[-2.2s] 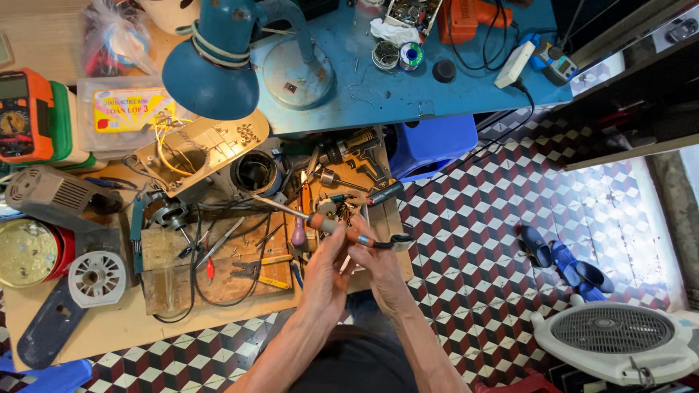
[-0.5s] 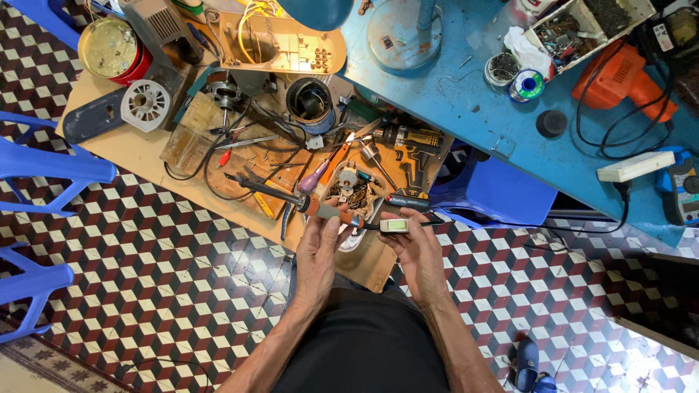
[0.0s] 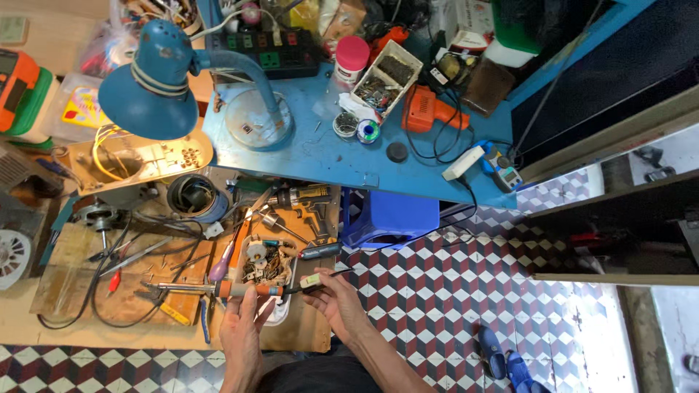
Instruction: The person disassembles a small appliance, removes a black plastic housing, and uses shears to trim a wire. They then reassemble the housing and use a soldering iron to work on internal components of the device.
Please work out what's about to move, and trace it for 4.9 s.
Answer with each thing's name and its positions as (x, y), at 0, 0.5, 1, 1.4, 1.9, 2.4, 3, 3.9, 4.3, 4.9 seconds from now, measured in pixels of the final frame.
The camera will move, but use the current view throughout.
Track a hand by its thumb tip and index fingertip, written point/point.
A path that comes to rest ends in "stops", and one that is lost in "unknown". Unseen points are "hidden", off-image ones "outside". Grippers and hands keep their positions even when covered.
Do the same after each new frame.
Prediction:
orange-handled soldering iron: (232, 289) (243, 271) (241, 269) (241, 268) (218, 268) stops
dark grey vented plastic housing: (15, 180) (15, 180) (15, 180) (15, 180) (15, 180) (15, 180) (15, 180) outside outside outside
left hand: (248, 291)/(256, 286) (238, 269)/(244, 274) (220, 259)/(227, 267) (213, 266)/(221, 272) (159, 330)/(138, 323) (43, 330)/(57, 325) outside outside outside outside
right hand: (325, 274)/(317, 270) (297, 297)/(294, 295) (284, 300)/(285, 300) (275, 306)/(278, 305) (237, 326)/(244, 323) (174, 336)/(182, 331) outside outside outside (18, 305)/(40, 303)

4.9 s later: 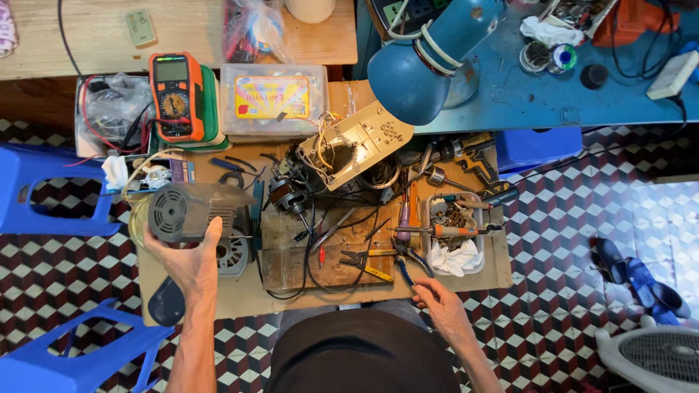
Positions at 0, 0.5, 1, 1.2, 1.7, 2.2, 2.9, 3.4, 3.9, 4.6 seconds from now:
dark grey vented plastic housing: (197, 214) (258, 242) (269, 231) (270, 227) (281, 224) (276, 225) (265, 218) (258, 236) (252, 252) (264, 274)
left hand: (216, 222)/(155, 216) (244, 244)/(235, 243) (210, 246)/(217, 245) (202, 249)/(206, 243) (222, 267)/(179, 251) (215, 273)/(171, 251) (190, 256)/(120, 215) (215, 245)/(172, 246) (256, 227)/(262, 214) (277, 244)/(284, 226)
right hand: (420, 287)/(417, 282) (417, 281)/(413, 285) (357, 283)/(355, 279) (321, 271)/(314, 269) (255, 245)/(253, 254) (256, 244)/(247, 250) (237, 239)/(242, 256) (354, 222)/(347, 227) (521, 102)/(511, 105) (564, 87)/(556, 82)

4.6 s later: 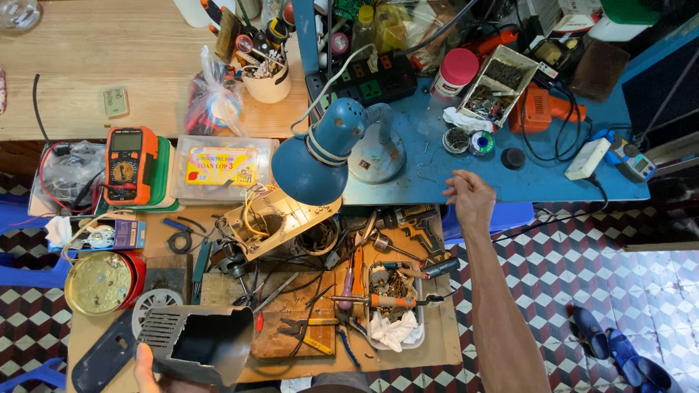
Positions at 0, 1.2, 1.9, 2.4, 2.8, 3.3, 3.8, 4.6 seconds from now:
dark grey vented plastic housing: (194, 342) (201, 333) (177, 341) (163, 357) (171, 349) (99, 341) (63, 358) (65, 345)
left hand: (144, 330)/(171, 305) (147, 337)/(179, 311) (119, 348)/(154, 325) (113, 362)/(142, 347) (143, 346)/(133, 352) (108, 344)/(48, 343) (70, 357)/(25, 356) (71, 361)/(28, 334)
right hand: (456, 176)/(452, 171) (412, 182)/(411, 182) (424, 221)/(422, 222) (362, 273)/(348, 286) (266, 300)/(262, 305) (304, 388)/outside (231, 380)/(241, 383) outside

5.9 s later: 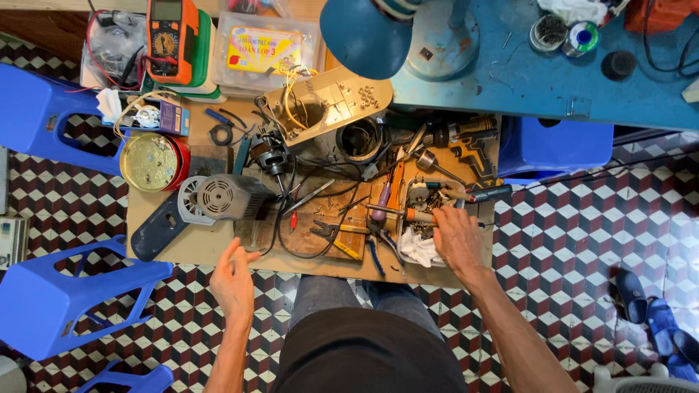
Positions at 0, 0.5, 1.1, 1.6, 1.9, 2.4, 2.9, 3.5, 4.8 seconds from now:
orange-handled soldering iron: (418, 216) (447, 220) (445, 221) (416, 212) (415, 213) (411, 214) (411, 218) (412, 219) (415, 213)
appliance base with yellow wires: (329, 104) (325, 99) (239, 48) (224, 45) (229, 49) (222, 54) (230, 55) (316, 101) (324, 97)
left hand: (243, 251)/(237, 243) (313, 110)/(320, 108) (219, 80)/(232, 73) (203, 80)/(215, 72) (206, 83)/(217, 75) (204, 90)/(218, 81) (219, 92)/(235, 84) (310, 116)/(318, 114) (311, 105)/(322, 110)
right hand: (434, 227)/(434, 205) (456, 231)/(453, 217) (442, 224)/(444, 211) (415, 209)/(410, 197) (412, 208)/(406, 199) (412, 210)/(406, 199) (419, 216)/(415, 201) (424, 221)/(421, 201) (434, 121)/(419, 102)

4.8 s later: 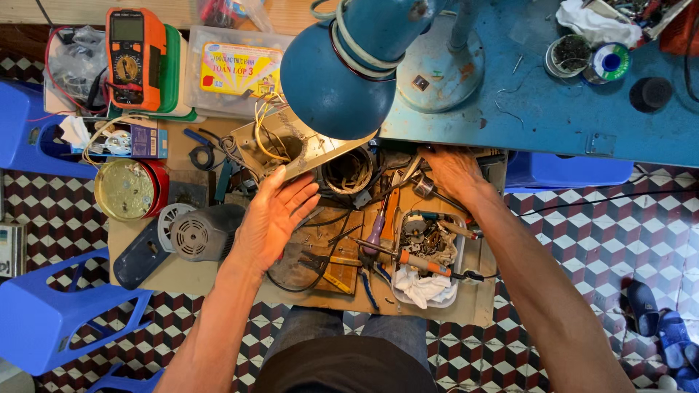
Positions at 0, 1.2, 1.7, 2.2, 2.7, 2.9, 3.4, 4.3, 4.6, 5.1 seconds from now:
dark grey vented plastic housing: (208, 233) (208, 233) (208, 233) (208, 233) (208, 233) (208, 233) (208, 233) (197, 227) (194, 230) (178, 248)
red-handled shears: hidden (464, 185) (446, 311) (411, 181) (401, 163) (393, 234) (349, 368) (357, 345) (329, 340) (302, 337)
round blue tin can: (348, 171) (334, 174) hidden hidden hidden hidden (323, 151) stops
left hand: (277, 172)/(294, 167) (322, 171)/(328, 176) (325, 139)/(337, 144) (283, 252)/(295, 248) (266, 263)/(276, 254) (309, 305)/(294, 265) (331, 338)/(351, 335) (201, 258)/(132, 220) (125, 247)/(128, 231) (57, 288)/(134, 262)
right hand: (431, 165)/(413, 141) (458, 224)/(463, 211) (482, 326)/(469, 311) (455, 179)/(450, 181) (444, 152)/(448, 156) (445, 228)/(438, 222) outside/(385, 366) (341, 371)/(355, 362) (313, 365)/(325, 359) (284, 359)/(300, 365)

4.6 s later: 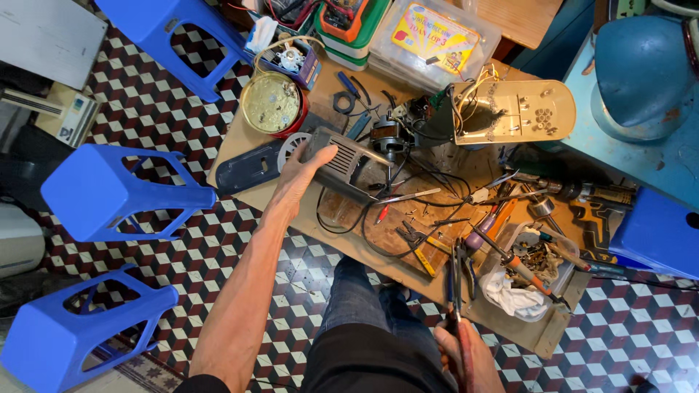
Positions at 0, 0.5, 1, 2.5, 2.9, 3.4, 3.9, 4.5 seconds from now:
dark grey vented plastic housing: (347, 166) (354, 172) (368, 186) (377, 204) (383, 219) (392, 217) (395, 206) (382, 196)
red-handled shears: (455, 311) (469, 294) (452, 302) (410, 292) (415, 291) (420, 297) (424, 296) (404, 260)
left hand: (332, 152)/(308, 143) (308, 160)/(337, 168) (326, 169)/(346, 171) (351, 202)/(372, 197) (365, 212)/(371, 201) (374, 211)/(389, 210) (381, 208)/(377, 187) (360, 192)/(331, 175)
right hand: (439, 328)/(441, 328) (448, 307)/(450, 320) (444, 319)/(443, 334) (406, 308)/(394, 318) (408, 313)/(402, 317) (411, 319)/(415, 339) (415, 318)/(409, 307) (392, 277)/(394, 287)

